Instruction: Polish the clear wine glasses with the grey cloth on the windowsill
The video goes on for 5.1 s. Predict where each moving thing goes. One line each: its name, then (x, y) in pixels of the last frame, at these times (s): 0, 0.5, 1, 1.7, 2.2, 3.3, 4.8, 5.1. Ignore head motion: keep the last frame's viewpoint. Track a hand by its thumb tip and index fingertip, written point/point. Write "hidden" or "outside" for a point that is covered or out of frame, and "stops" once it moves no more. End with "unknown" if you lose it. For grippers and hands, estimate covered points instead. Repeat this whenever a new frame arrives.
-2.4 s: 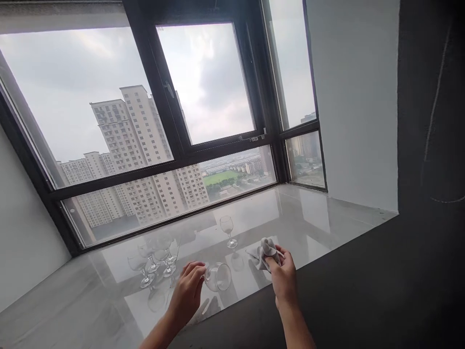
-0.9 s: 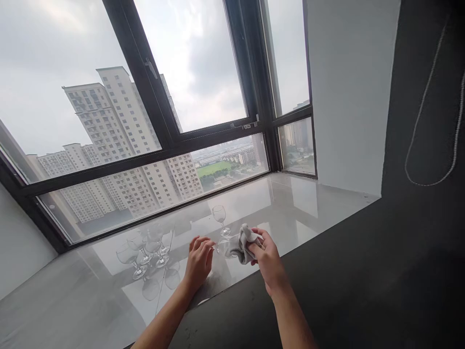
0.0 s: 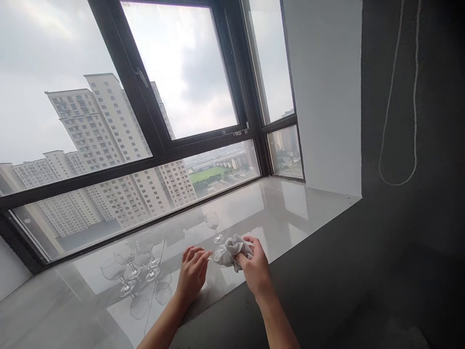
grey cloth: (232, 251) (232, 252) (244, 242) (217, 258) (246, 243) (251, 243) stops
clear wine glass: (222, 256) (221, 256) (218, 249) (206, 260) (203, 254) (217, 234) (215, 228) (215, 228)
left hand: (206, 259)/(214, 254) (206, 260)/(213, 256) (204, 257)/(206, 255) (202, 256)/(202, 254) (210, 260)/(207, 258) (223, 266)/(226, 250) (159, 265)/(158, 271) (155, 265)/(148, 271)
right hand: (236, 249)/(242, 240) (237, 247)/(244, 237) (252, 239)/(262, 237) (217, 258)/(226, 247) (251, 241)/(258, 237) (256, 242)/(262, 238) stops

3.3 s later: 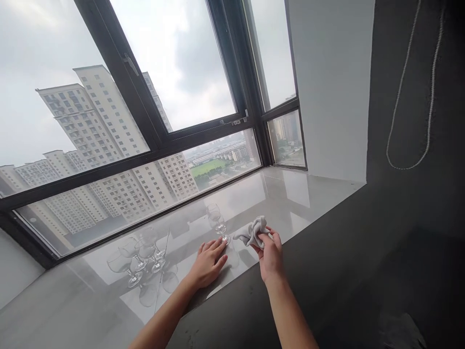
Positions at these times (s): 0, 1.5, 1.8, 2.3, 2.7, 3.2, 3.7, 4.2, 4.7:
grey cloth: (253, 233) (255, 234) (252, 235) (254, 235) (258, 230) (260, 230) (240, 238) stops
clear wine glass: (150, 256) (150, 256) (147, 260) (186, 244) (225, 243) (225, 243) (226, 245) stops
left hand: (226, 256)/(229, 241) (162, 257)/(163, 263) (159, 257)/(152, 263) (186, 257)/(187, 256) (213, 249)/(216, 248) (214, 249)/(215, 249) (215, 251)/(217, 250) stops
right hand: (258, 231)/(264, 227) (259, 234)/(264, 229) (256, 234)/(262, 229) (259, 233)/(263, 229) (263, 231)/(268, 226) (266, 229)/(267, 229) (244, 233)/(247, 228) (239, 237)/(244, 228) (240, 239)/(243, 224)

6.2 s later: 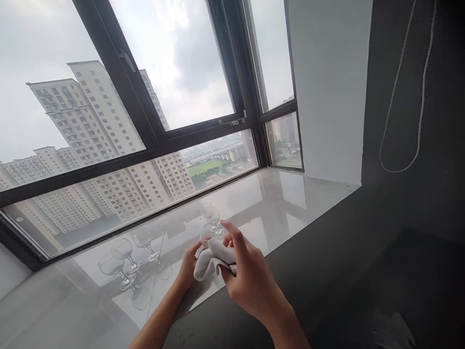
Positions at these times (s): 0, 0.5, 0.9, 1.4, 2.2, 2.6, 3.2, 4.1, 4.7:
grey cloth: (214, 259) (235, 245) (253, 237) (253, 232) (257, 239) (253, 240) (254, 239) (245, 231) (242, 233)
clear wine glass: (220, 242) (218, 241) (219, 245) (208, 240) (219, 234) stops
clear wine glass: (116, 269) (116, 269) (116, 269) (116, 269) (116, 269) (113, 273) (181, 254) (217, 247) (217, 246)
right hand: (228, 265)/(222, 223) (249, 249)/(248, 213) (262, 239)/(267, 220) (259, 228)/(270, 223) (259, 231)/(273, 222) (255, 232)/(267, 223) (258, 232)/(265, 224) (253, 230)/(254, 225) (249, 232)/(254, 222)

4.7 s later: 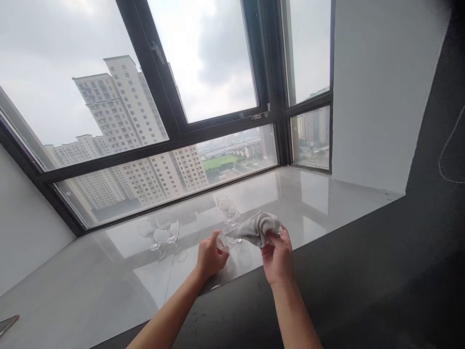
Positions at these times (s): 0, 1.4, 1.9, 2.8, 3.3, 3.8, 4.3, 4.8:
grey cloth: (259, 229) (246, 233) (266, 231) (267, 235) (269, 232) (267, 231) (262, 228) (248, 231)
clear wine glass: (232, 238) (203, 227) (208, 224) (211, 213) stops
clear wine glass: (166, 227) (166, 227) (166, 227) (166, 227) (165, 226) (223, 242) (226, 240) (226, 238)
left hand: (224, 247)/(224, 234) (208, 226)/(204, 228) (214, 227)/(210, 231) (176, 233)/(174, 234) (173, 230)/(173, 235) (209, 243)/(211, 244) (217, 245)/(217, 249) (217, 247)/(219, 250)
right hand: (267, 228)/(272, 220) (250, 230)/(264, 218) (269, 227)/(284, 222) (271, 229)/(286, 223) (275, 227)/(287, 223) (278, 227)/(285, 218) (276, 227)/(280, 215) (261, 228)/(269, 215)

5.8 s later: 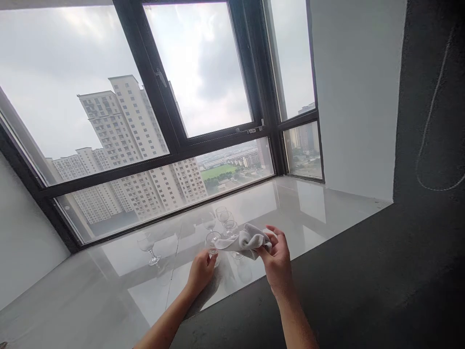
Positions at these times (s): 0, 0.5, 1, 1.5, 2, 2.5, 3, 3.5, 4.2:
grey cloth: (246, 239) (266, 240) (264, 241) (264, 243) (258, 245) (243, 252) (229, 256) (227, 263) (260, 246)
clear wine glass: (214, 242) (205, 239) (210, 238) (213, 237) stops
clear wine glass: (148, 246) (148, 246) (148, 246) (148, 246) (153, 242) (237, 277) (221, 277) (214, 295) (209, 252)
left hand: (215, 253)/(217, 255) (210, 248)/(205, 256) (214, 254)/(217, 256) (163, 252)/(150, 249) (162, 243)/(160, 244) (242, 285)/(243, 284) (231, 279)/(222, 287) (228, 303)/(225, 304) (217, 253)/(213, 252)
right hand: (255, 241)/(266, 227) (268, 237)/(280, 229) (268, 238)/(278, 229) (267, 239)/(278, 229) (268, 238)/(271, 229) (248, 247)/(253, 233) (232, 252)/(237, 235) (231, 261)/(236, 238) (266, 240)/(271, 227)

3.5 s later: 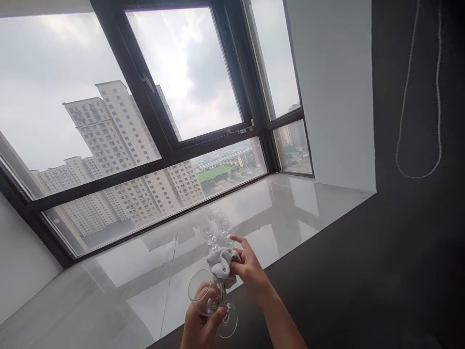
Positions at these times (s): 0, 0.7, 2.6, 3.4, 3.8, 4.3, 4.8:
grey cloth: (222, 264) (254, 244) (242, 252) (260, 252) stops
clear wine glass: (209, 296) (204, 254) hidden (211, 255) (177, 251) (148, 253) (148, 254)
left hand: (225, 303)/(223, 304) (213, 255)/(210, 254) unknown
right hand: (225, 261)/(230, 238) (259, 238)/(264, 225) (252, 251)/(248, 223) (265, 248)/(266, 235) stops

